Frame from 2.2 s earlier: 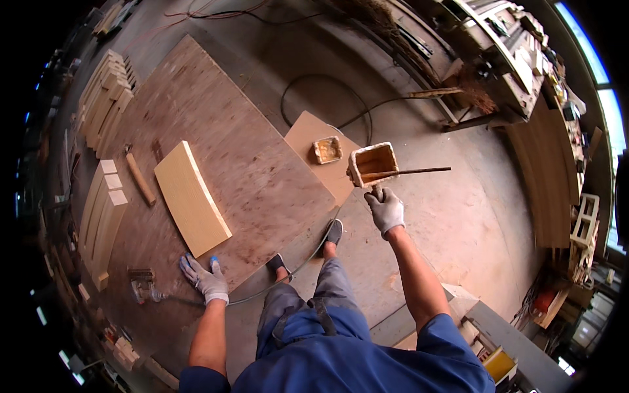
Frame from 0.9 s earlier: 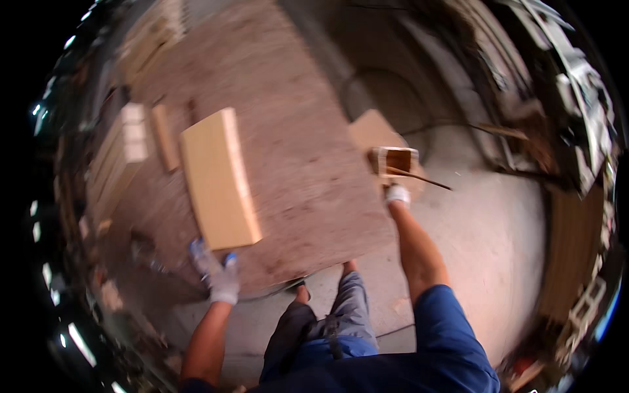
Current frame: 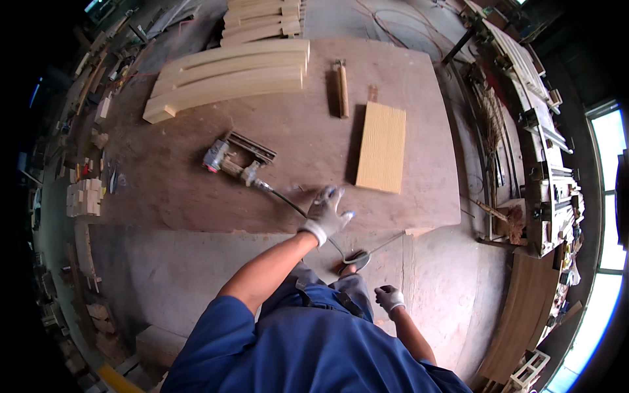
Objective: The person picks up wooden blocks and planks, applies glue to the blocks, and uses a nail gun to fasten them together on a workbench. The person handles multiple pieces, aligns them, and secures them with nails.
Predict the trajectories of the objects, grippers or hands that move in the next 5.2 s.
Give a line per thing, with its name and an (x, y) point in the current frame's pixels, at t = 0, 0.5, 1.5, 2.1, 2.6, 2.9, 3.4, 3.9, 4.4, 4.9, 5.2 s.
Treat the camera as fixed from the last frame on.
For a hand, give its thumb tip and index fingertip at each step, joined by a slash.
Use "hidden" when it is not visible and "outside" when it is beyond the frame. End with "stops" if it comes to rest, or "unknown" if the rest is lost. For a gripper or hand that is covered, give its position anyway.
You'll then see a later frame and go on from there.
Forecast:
pneumatic nail gun: (237, 159) (233, 157) (271, 187) (299, 200) (304, 200) (305, 201) (302, 198) (306, 190) stops
long curved notched wooden plank: (224, 90) (224, 90) (224, 90) (218, 93) (201, 163) (173, 168) (149, 183) (190, 146) (196, 139) stops
small rectangular wooden block: (379, 176) (379, 176) (379, 176) (379, 176) (379, 176) (379, 176) (379, 176) (379, 176) (376, 176) (307, 173) (219, 157)
left hand: (351, 216)/(341, 191) (237, 270)/(234, 266) (197, 122)/(190, 110) (216, 101)/(212, 83) (200, 184)/(193, 165) (172, 200)/(161, 189) (147, 164)/(142, 175) (187, 138)/(186, 150) (230, 196)/(227, 191) (257, 198)/(250, 148) (236, 190)/(226, 134)
right hand: (376, 289)/(376, 290) (302, 233)/(307, 221) (275, 219)/(285, 211) (291, 232)/(305, 227) (297, 232)/(312, 225) (301, 231)/(314, 224) (293, 227)/(307, 223) (338, 201)/(370, 198) (355, 189)/(402, 185) (305, 192)/(326, 174) (227, 181)/(227, 168)

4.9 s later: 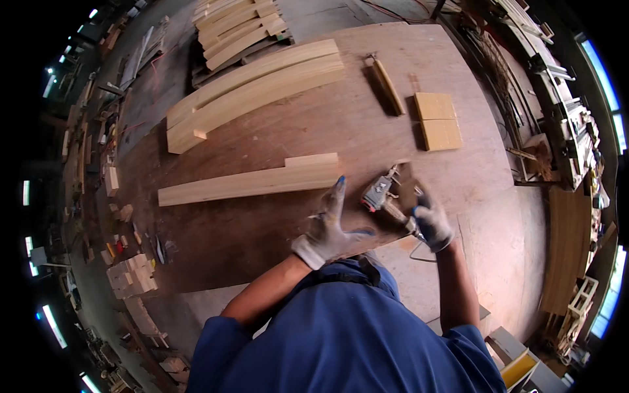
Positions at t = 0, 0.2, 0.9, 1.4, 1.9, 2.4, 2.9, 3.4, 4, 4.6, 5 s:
pneumatic nail gun: (390, 196) (390, 196) (392, 198) (393, 198) (392, 198) (391, 197) (395, 186) (373, 170) (367, 166) stops
small rectangular wooden block: (411, 192) (328, 210) (322, 171) (323, 172) (323, 171) (322, 172) (322, 172) (326, 172) stops
left hand: (366, 229)/(341, 182) (347, 231)/(319, 180) (317, 195)/(314, 148) (318, 195)/(315, 149) (319, 193)/(317, 148) (318, 193)/(315, 147) (321, 162)/(316, 151) (322, 162)/(318, 156) stops
right hand: (413, 209)/(412, 180) (348, 231)/(321, 210) (381, 226)/(396, 205) (380, 229)/(394, 206) (381, 226)/(394, 196) (382, 220)/(391, 192) (400, 208)/(402, 198) (379, 187)/(380, 182) (375, 182)/(375, 178) stops

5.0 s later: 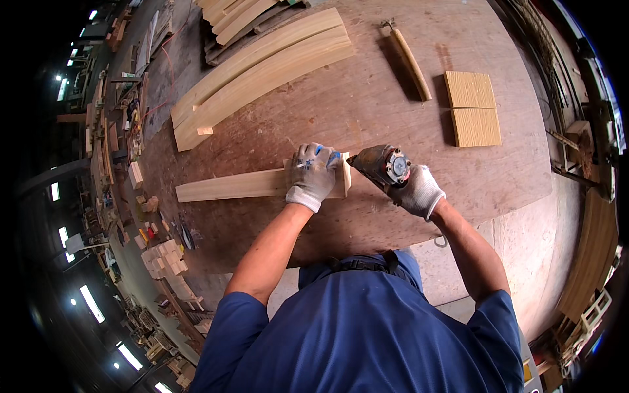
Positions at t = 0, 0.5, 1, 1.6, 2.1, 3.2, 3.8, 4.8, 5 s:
pneumatic nail gun: (381, 166) (389, 179) (385, 179) (384, 172) (383, 172) (380, 170) (383, 183) (397, 194) (396, 196)
small rectangular wooden block: (336, 173) (334, 171) (323, 172) (323, 172) (337, 173) (337, 173) (336, 172) (336, 170) (325, 166)
left hand: (334, 155)/(331, 153) (332, 156)/(328, 149) (305, 157)/(302, 155) (305, 158)/(302, 155) (337, 154)/(333, 151) (339, 154)/(333, 154) (338, 155)/(333, 150) (335, 154)/(331, 148) (309, 156)/(304, 149)
right hand: (389, 188)/(391, 180) (396, 201)/(397, 193) (393, 200)/(393, 191) (391, 195)/(392, 187) (391, 195)/(392, 187) (388, 193)/(391, 184) (391, 205)/(391, 194) (399, 213)/(400, 208) (398, 215)/(397, 207)

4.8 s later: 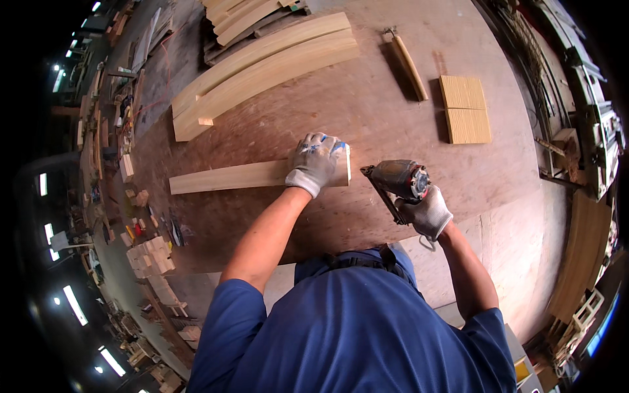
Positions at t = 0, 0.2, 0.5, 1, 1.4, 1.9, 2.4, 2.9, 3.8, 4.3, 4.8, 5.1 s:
pneumatic nail gun: (397, 184) (395, 186) (364, 162) (298, 134) (275, 144) (282, 140) (276, 143) (277, 157) (275, 159) (278, 157) (332, 146) (436, 183)
long curved notched wooden plank: (259, 174) (257, 173) (252, 173) (237, 179) stops
small rectangular wooden block: (336, 163) (311, 166) (290, 179) (285, 182) (302, 181) (308, 177) (311, 177) (316, 183) (317, 184) (313, 186) (299, 180) (300, 179)
left hand: (336, 148)/(332, 142) (310, 149)/(305, 142) (314, 146)/(312, 142) (341, 168)/(341, 144) (345, 155)/(353, 137) (350, 156)/(355, 138) (350, 154)/(357, 138) (349, 160)/(352, 143) (353, 162)/(356, 145) (351, 164)/(353, 147) (350, 165)/(350, 143) (348, 158)/(349, 137)
right hand: (399, 202)/(400, 198) (399, 203)/(398, 196) (370, 181)/(368, 168) (314, 152)/(319, 143) (288, 154)/(300, 143) (296, 147)/(305, 135) (288, 148)/(299, 136) (291, 163)/(300, 152) (288, 165)/(300, 155) (292, 163)/(301, 150) (335, 172)/(348, 165) (427, 194)/(438, 192)

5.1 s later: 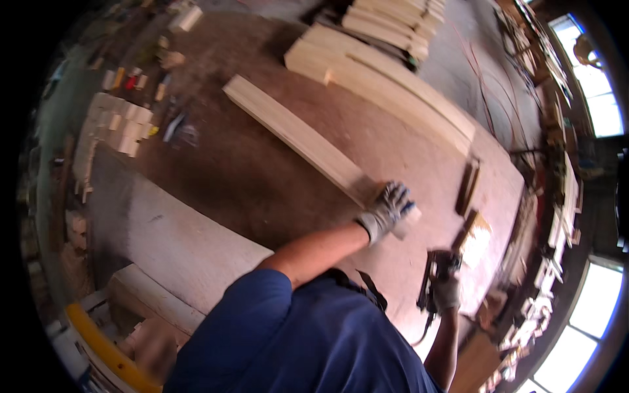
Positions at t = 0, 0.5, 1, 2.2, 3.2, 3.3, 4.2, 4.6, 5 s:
pneumatic nail gun: (439, 273) (417, 273) (418, 271) (421, 300) (457, 294) stops
long curved notched wooden plank: (316, 149) (309, 170) (210, 115) (190, 101) stops
long curved notched wooden plank: (381, 97) (381, 97) (381, 97) (388, 104) (386, 176) (393, 173) (349, 193) (364, 192) (362, 191)
small rectangular wooden block: (397, 210) (373, 235) (215, 183) hidden (175, 165) stops
left hand: (401, 215)/(412, 204) (372, 229)/(393, 224) (216, 190)/(230, 178) (380, 111)/(388, 87) (380, 194)/(369, 161) (385, 191)/(373, 159) (337, 175)/(329, 172) (367, 224)/(367, 212) (362, 216)/(382, 187)
right hand: (430, 276)/(435, 279) (401, 284)/(421, 267) (397, 277)/(417, 266) (400, 305)/(422, 299) (435, 284)/(456, 284) (432, 282)/(453, 281) (408, 246)/(413, 242) (430, 256)/(445, 258) (444, 254)/(472, 262)

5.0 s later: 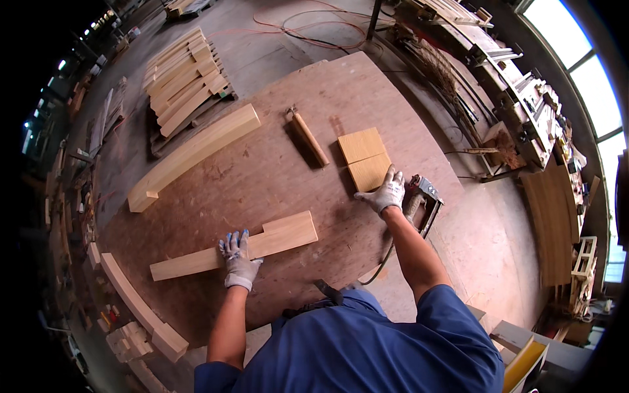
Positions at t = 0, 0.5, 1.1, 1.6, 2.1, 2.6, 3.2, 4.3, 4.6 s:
pneumatic nail gun: (423, 203) (423, 203) (423, 203) (423, 203) (423, 203) (423, 203) (422, 201) (377, 252) (356, 261)
long curved notched wooden plank: (236, 252) (235, 250) (234, 255) (240, 252) (243, 250) (230, 273) (234, 275) stops
small rectangular wooden block: (371, 173) (373, 179) (291, 250) (300, 230) (302, 230) (295, 264) stops
left hand: (262, 260)/(245, 231) (264, 260)/(247, 230) (304, 272)/(273, 220) (300, 250)/(292, 208) (301, 249)/(293, 207) (292, 278)/(291, 239) (294, 246)/(290, 243) stops
right hand: (359, 197)/(395, 166) (364, 195)/(397, 177) (315, 263)/(297, 253) (322, 250)/(320, 234) (321, 252)/(316, 236) (315, 287)/(311, 268) (405, 213)/(430, 199) (378, 269)/(379, 262) (356, 276)/(357, 272)

